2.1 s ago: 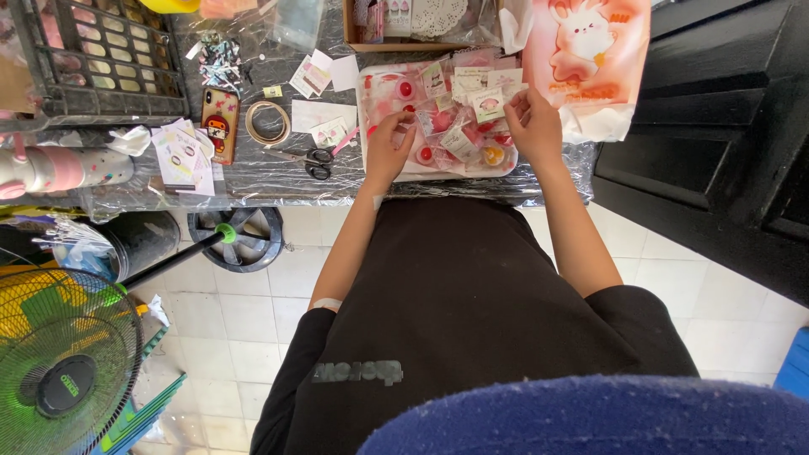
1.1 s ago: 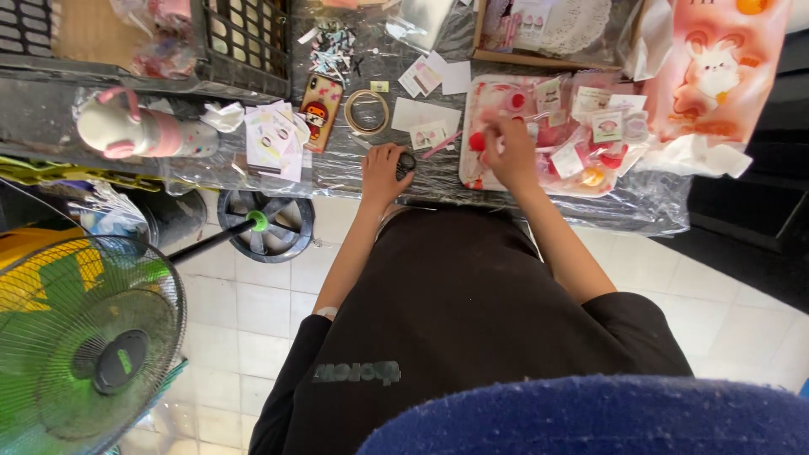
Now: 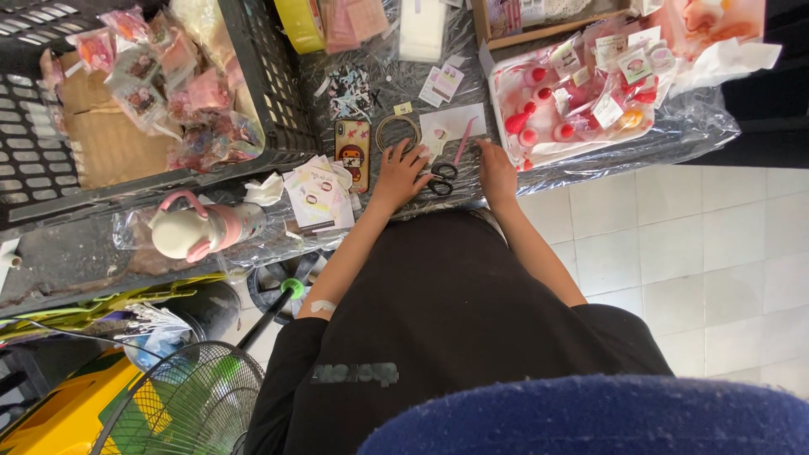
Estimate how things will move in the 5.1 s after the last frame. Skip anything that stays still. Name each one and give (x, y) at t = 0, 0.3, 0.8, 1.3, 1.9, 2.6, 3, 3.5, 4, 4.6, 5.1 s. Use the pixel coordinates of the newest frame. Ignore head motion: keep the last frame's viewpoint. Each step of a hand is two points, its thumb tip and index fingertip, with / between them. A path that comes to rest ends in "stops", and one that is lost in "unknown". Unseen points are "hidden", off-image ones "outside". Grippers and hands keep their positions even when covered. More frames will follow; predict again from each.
white paper scraps: hidden hidden hidden (405, 120) (416, 138) (380, 135) (376, 141) (384, 152) (347, 197) (361, 159) (364, 152)
left hand: (430, 176)/(426, 159) (426, 172)/(424, 158) (422, 166)/(424, 153) (400, 123)/(405, 118) (397, 144)/(410, 122) (368, 128)/(368, 123) (363, 132)/(367, 129) (371, 151)/(380, 144) (322, 207)/(328, 197) (339, 160)/(344, 158) (341, 145)/(351, 143)
right hand: (483, 156)/(479, 140) (484, 148)/(480, 131) (488, 92)/(511, 72) (414, 133)/(414, 129) (419, 138)/(413, 130) (455, 32)/(444, 12) (452, 55)/(440, 37) (383, 149)/(368, 140) (296, 96)/(288, 93) (334, 134)/(335, 131) (334, 116)/(335, 105)

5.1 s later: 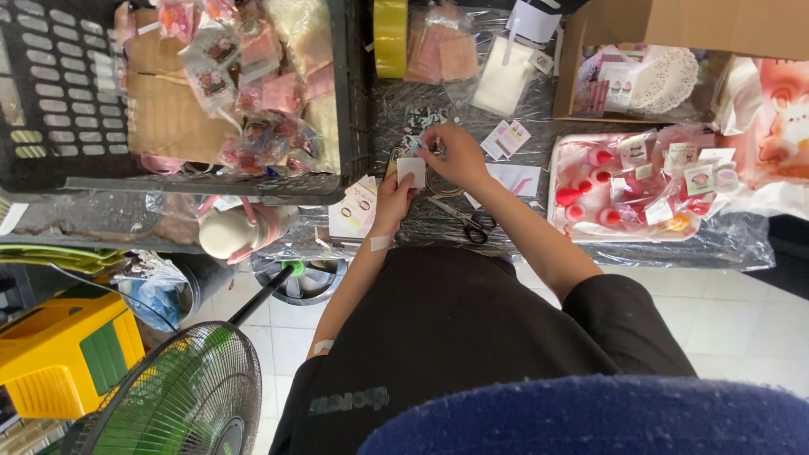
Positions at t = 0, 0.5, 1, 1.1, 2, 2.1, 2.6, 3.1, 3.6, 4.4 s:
white paper scraps: (411, 172) (379, 187) (369, 189) (370, 189) (415, 187) (419, 189) (419, 191) (456, 204) (479, 226) (477, 223)
left hand: (410, 174)/(419, 173) (379, 189)/(386, 190) (371, 191)/(378, 190) (372, 191)/(378, 188) (414, 193)/(421, 193) (417, 195)/(424, 197) (418, 197)/(424, 200) (450, 210)/(453, 208) (477, 231)/(480, 230) (481, 226)/(482, 225)
right hand: (421, 152)/(427, 142) (347, 83)/(355, 30) (349, 67)/(348, 50) (357, 88)/(360, 77) (448, 170)/(448, 164) (463, 143)/(466, 127) (463, 121)/(463, 120) (457, 219)/(464, 219) (488, 237)/(492, 238) (555, 219)/(554, 217)

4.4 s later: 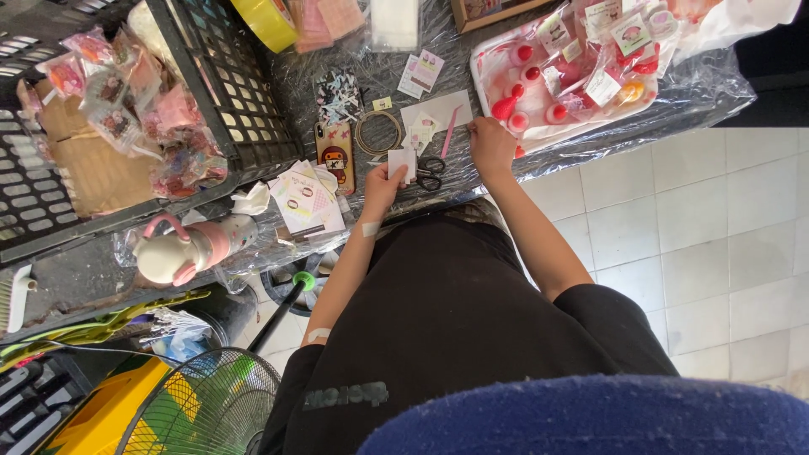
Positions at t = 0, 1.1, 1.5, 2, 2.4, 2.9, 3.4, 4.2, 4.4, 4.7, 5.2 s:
white paper scraps: (402, 164) (461, 143) (458, 138) (457, 125) (440, 115) (389, 127) (364, 140) (355, 79) (362, 82) (346, 77) (349, 96)
left hand: (405, 166)/(409, 165) (466, 145)/(466, 145) (463, 139)/(461, 136) (461, 125)/(461, 123) (441, 122)/(443, 116) (391, 131)/(395, 129) (364, 142)/(367, 141) (350, 83)/(356, 83) (354, 89)/(362, 85) (348, 88)/(350, 86) (345, 105)/(349, 99)
right hand: (473, 130)/(471, 127) (510, 84)/(518, 81) outside (575, 28)/(568, 10) (459, 116)/(457, 107) (399, 84)/(396, 74) outside (367, 68)/(372, 67) (369, 78)/(376, 79) (351, 64)/(361, 60) outside

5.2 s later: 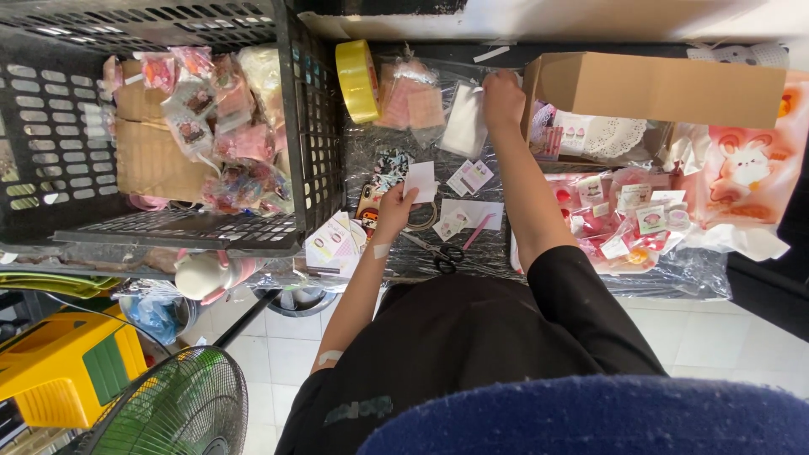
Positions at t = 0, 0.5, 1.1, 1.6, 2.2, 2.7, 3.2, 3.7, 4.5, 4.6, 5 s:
white paper scraps: (421, 181) (418, 169) (419, 180) (420, 189) (450, 202) (460, 230) (412, 242) (384, 236) (390, 211) (387, 213) (383, 203)
left hand: (415, 188)/(419, 182) (416, 179)/(420, 174) (415, 187)/(418, 181) (416, 194)/(420, 192) (441, 207)/(445, 202) (461, 237)/(460, 236) (415, 251)/(416, 247) (386, 244)/(386, 239) (391, 220)/(392, 218) (389, 220)/(390, 215) (386, 211)/(386, 209)
right hand: (489, 83)/(488, 84) (430, 178)/(430, 166) (485, 123)/(490, 93) (509, 100)/(515, 94) (465, 218)/(464, 207) (472, 234)/(471, 222) (480, 131)/(482, 108) (477, 107)/(480, 96) (467, 89)/(465, 84) (461, 83)/(458, 81) (474, 73)/(470, 73)

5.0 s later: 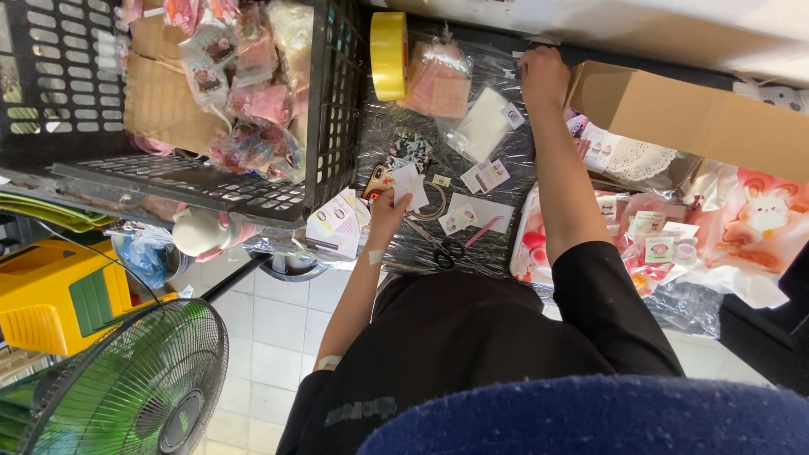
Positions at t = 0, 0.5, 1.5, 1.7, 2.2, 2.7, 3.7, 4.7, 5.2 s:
white paper scraps: (408, 186) (412, 182) (404, 187) (406, 185) (436, 177) (476, 210) (544, 251) (582, 259) (500, 230)
left hand: (410, 194)/(409, 192) (414, 190)/(414, 186) (406, 195)/(406, 193) (408, 193)/(409, 192) (435, 188)/(436, 183) (479, 231)/(481, 223) (548, 270)/(549, 264) (556, 272)/(557, 261) (482, 257)/(479, 252)
right hand: (525, 63)/(523, 62) (524, 60)/(526, 50) (520, 57)/(524, 42) (517, 56)/(522, 52) (471, 175)/(474, 171) (486, 225)/(490, 219) (557, 268)/(570, 257) (592, 271)/(590, 264) (503, 243)/(504, 240)

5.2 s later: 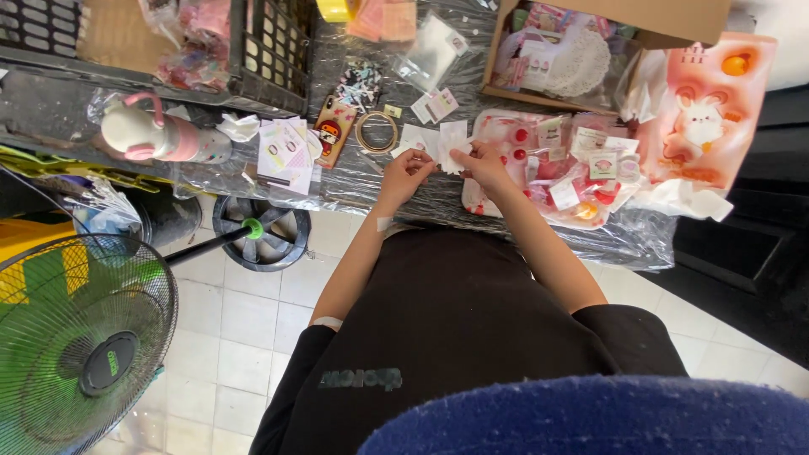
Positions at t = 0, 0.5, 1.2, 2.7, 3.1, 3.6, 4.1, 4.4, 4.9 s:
white paper scraps: (453, 144) (342, 133) (233, 150) stops
left hand: (432, 165)/(430, 162) (319, 154)/(320, 147) (230, 178)/(215, 168) (243, 160)/(239, 168) (322, 129)/(314, 140) (437, 107)/(436, 103) (464, 57)/(466, 32) (467, 42)/(464, 37) (424, 156)/(424, 148)
right hand: (453, 151)/(455, 151) (340, 140)/(344, 139) (228, 154)/(241, 145) (263, 133)/(263, 140) (381, 119)/(367, 111) (524, 123)/(517, 116) (536, 116)/(529, 109) (531, 118)/(526, 111) (527, 145)/(519, 138)

